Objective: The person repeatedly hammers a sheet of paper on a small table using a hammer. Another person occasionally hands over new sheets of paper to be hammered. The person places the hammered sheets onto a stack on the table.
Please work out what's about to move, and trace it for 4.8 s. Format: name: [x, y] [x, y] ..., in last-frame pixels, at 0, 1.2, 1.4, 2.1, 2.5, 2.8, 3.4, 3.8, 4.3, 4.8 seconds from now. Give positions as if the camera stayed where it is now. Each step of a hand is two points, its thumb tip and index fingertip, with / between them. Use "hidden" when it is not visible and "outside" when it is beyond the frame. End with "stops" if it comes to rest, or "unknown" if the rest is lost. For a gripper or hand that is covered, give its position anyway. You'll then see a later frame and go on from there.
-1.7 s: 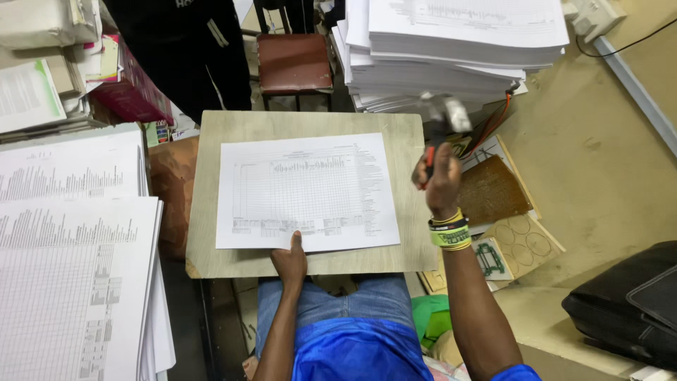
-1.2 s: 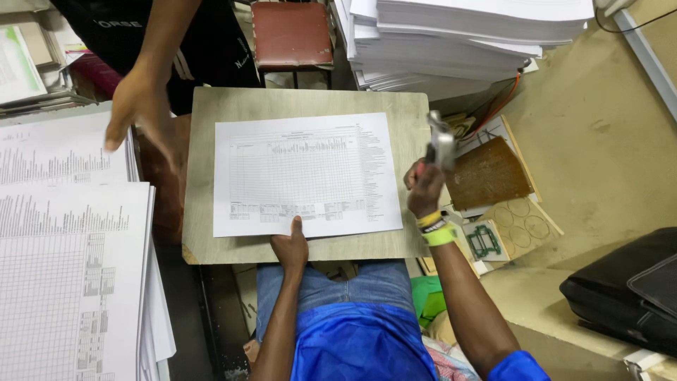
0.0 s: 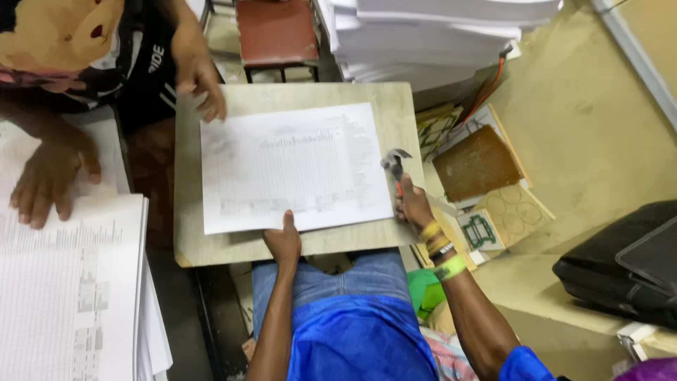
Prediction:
claw hammer with black and orange handle: [398, 178] [405, 168] [457, 122] [393, 142] [387, 164] [422, 153] [399, 177] [405, 178] [442, 217] [451, 208]
set of printed form sheets: [294, 168] [296, 169] [294, 171] [297, 174] [303, 173] [234, 125] [7, 315] [82, 220] stops
left hand: [291, 216]/[283, 216] [290, 212]/[284, 214] [290, 212]/[284, 214] [292, 212]/[287, 214] [292, 213]/[287, 215] [233, 191]/[211, 176] [81, 347]/[107, 330] [98, 361]/[142, 304] [429, 19]/outside [395, 21]/[406, 32]
right hand: [408, 175]/[398, 197] [413, 168]/[404, 191] [465, 142]/[430, 151] [406, 138]/[397, 162] [392, 159]/[390, 182] [424, 156]/[412, 175] [402, 180]/[394, 200] [404, 185]/[399, 203] [437, 228]/[433, 247] [441, 221]/[441, 235]

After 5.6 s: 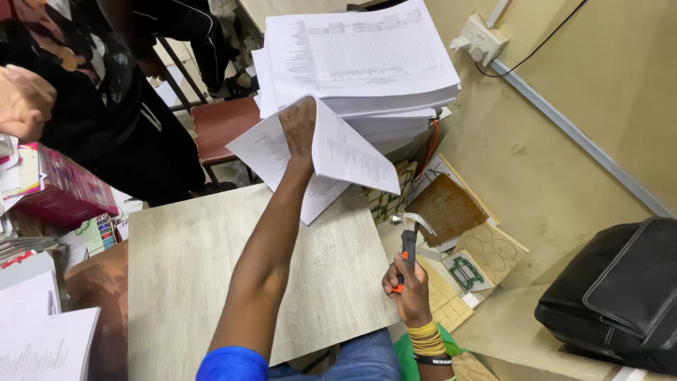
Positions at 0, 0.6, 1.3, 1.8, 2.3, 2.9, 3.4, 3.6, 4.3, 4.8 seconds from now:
claw hammer with black and orange handle: [408, 243] [419, 264] [412, 307] [388, 308] [373, 306] [383, 297] [430, 339] [368, 302] [395, 291] [380, 239]
set of printed form sheets: [315, 153] [329, 150] [287, 331] [263, 361] [244, 315] [238, 310] [241, 307] [241, 308] [246, 296] [248, 296]
left hand: [318, 114]/[315, 113] [334, 113]/[323, 116] [299, 362]/[306, 355] [254, 380]/[272, 352] [257, 342]/[240, 340] [249, 337]/[231, 343] [253, 337]/[236, 343] [252, 335]/[235, 342] [261, 337]/[245, 341] [261, 336]/[248, 341]
right hand: [398, 255]/[399, 271] [410, 273]/[409, 290] [398, 316]/[392, 305] [364, 325]/[367, 312] [365, 324]/[365, 320] [394, 310]/[381, 327] [432, 362]/[408, 342] [380, 302]/[374, 327] [375, 288]/[363, 298] [374, 256]/[359, 247]

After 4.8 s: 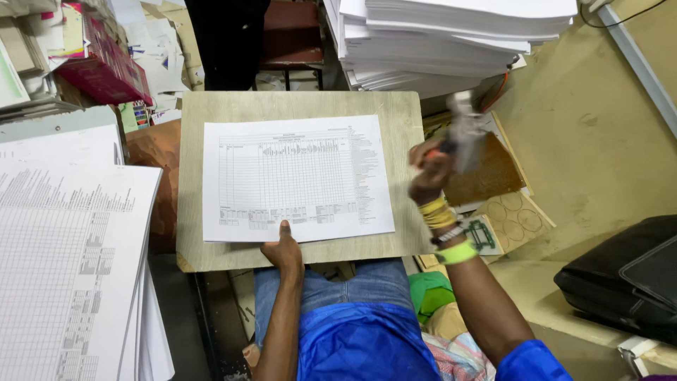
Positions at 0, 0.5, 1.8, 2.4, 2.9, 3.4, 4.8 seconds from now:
claw hammer with black and orange handle: [453, 140] [402, 141] [412, 187] [423, 189] [500, 226] [395, 224] [461, 188]
left hand: [291, 229]/[276, 233] [291, 225]/[279, 231] [285, 227]/[274, 234] [284, 227]/[273, 230] [289, 223]/[273, 228] [286, 218]/[274, 247] [286, 227]/[277, 230]
right hand: [444, 154]/[425, 147] [391, 168]/[396, 157] [421, 191]/[411, 213] [434, 197]/[415, 217] [496, 244]/[468, 215] [397, 231]/[393, 253] [476, 201]/[443, 218]

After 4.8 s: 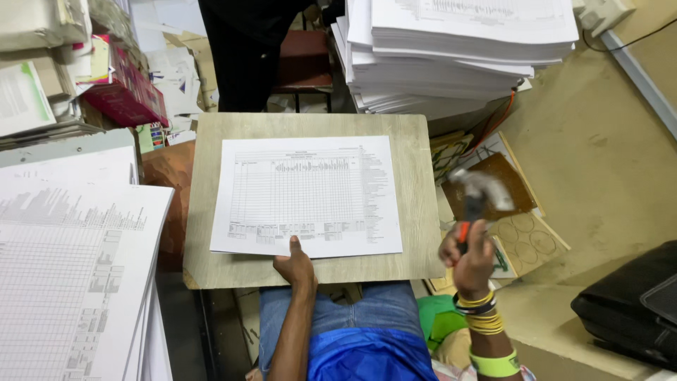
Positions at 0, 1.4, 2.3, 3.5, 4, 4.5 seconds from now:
claw hammer with black and orange handle: [472, 208] [471, 140] [461, 210] [418, 209] [454, 204] [483, 234]
right hand: [487, 222]/[454, 239] [488, 158]/[449, 168] [466, 230]/[436, 228] [429, 212]/[419, 234] [473, 216]/[444, 236] [494, 249]/[458, 255]

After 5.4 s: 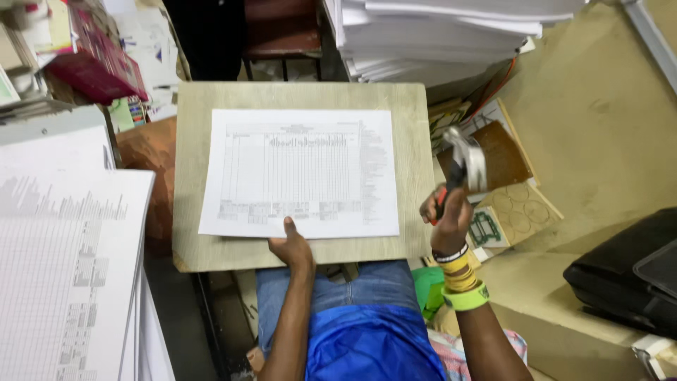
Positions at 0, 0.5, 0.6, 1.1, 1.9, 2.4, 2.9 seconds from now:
claw hammer with black and orange handle: [457, 177] [465, 144] [410, 146] [417, 143] [455, 190] [426, 243] [420, 217]
set of printed form sheets: [301, 173] [300, 171] [302, 172] [302, 171] [300, 164] [296, 161] outside
left hand: [288, 226]/[276, 231] [290, 224]/[277, 226] [291, 221]/[278, 224] [291, 220]/[277, 222] [289, 212]/[277, 219] [278, 189]/[274, 207] outside
right hand: [464, 189]/[433, 200] [464, 158]/[439, 146] [415, 149]/[405, 167] [421, 154]/[415, 179] [473, 194]/[444, 217] [434, 249]/[422, 272] [421, 223]/[413, 245]

